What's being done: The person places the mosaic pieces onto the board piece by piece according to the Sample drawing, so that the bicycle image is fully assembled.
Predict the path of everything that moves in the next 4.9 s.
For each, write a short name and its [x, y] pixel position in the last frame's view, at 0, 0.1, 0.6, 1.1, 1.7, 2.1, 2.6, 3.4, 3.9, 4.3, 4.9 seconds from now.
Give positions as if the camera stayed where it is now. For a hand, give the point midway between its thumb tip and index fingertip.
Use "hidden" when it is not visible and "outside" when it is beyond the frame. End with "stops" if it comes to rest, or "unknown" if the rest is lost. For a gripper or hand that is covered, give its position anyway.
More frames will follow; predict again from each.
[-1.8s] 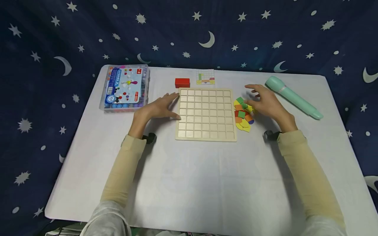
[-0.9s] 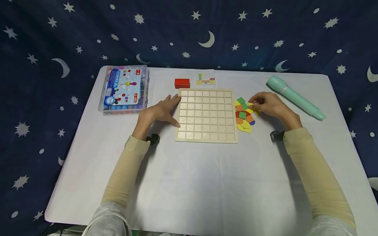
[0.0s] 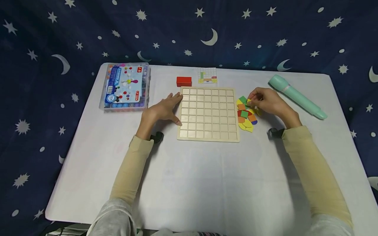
yellow mosaic piece: [249, 102] [246, 101] [229, 100] [212, 99] [199, 103] stops
right hand: [251, 101] [249, 100] [230, 98] [213, 96] [200, 101] [200, 102] [202, 103] [229, 100] [248, 98] stops

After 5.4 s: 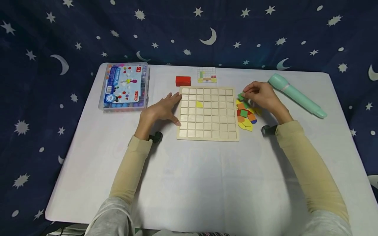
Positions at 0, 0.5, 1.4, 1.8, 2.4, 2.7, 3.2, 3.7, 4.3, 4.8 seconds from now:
green square mosaic tile: [241, 96] [229, 97] [204, 100] [196, 101] [191, 103] stops
right hand: [246, 92] [233, 93] [207, 98] [198, 100] [193, 103] [194, 104] [200, 102] [217, 99] [235, 97] [245, 99]

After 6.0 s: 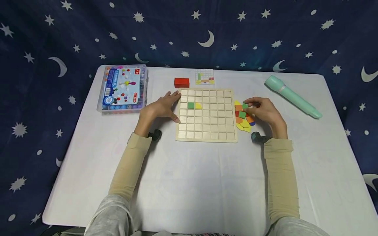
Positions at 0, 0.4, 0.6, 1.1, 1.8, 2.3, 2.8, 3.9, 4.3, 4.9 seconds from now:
green square mosaic tile: [245, 106] [246, 107] [247, 107] [247, 108] [232, 104] [216, 105] [205, 110] [190, 111] stops
right hand: [247, 106] [248, 107] [249, 108] [251, 106] [235, 99] [219, 103] [208, 109] [192, 111] [192, 111] [200, 108]

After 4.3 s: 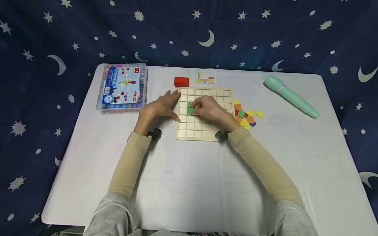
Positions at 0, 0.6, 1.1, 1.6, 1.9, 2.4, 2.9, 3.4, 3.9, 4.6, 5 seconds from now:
green square mosaic tile: [241, 114] [241, 114] [241, 114] [241, 114] [241, 114] [241, 114] [239, 112] [227, 112] [215, 111] [199, 114] [194, 116]
right hand: [192, 111] [200, 107] [218, 106] [235, 109] [243, 111] [244, 114] [241, 112] [230, 109] [218, 109] [202, 113] [196, 116]

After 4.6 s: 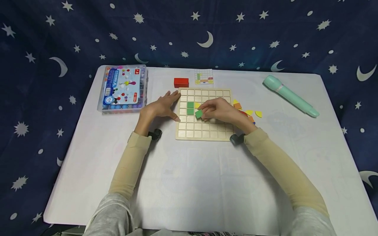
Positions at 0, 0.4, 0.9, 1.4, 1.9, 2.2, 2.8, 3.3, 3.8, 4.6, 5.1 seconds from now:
green square mosaic tile: [198, 114] [193, 116] [190, 118] stops
right hand: [202, 113] [196, 116] [193, 118] [192, 119] [201, 116] [211, 112] [232, 109] [243, 109] [241, 101] stops

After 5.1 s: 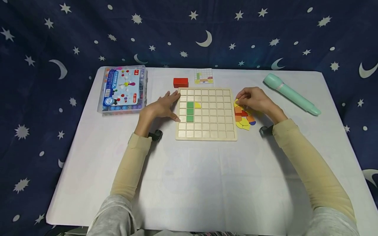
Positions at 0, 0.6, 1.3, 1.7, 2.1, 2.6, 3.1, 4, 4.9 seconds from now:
yellow mosaic piece: [237, 102] [230, 103] [209, 111] [201, 114] [193, 118] [183, 124] stops
right hand: [239, 100] [231, 103] [212, 110] [204, 112] [195, 117] [186, 122] [183, 125] [190, 121] [213, 122]

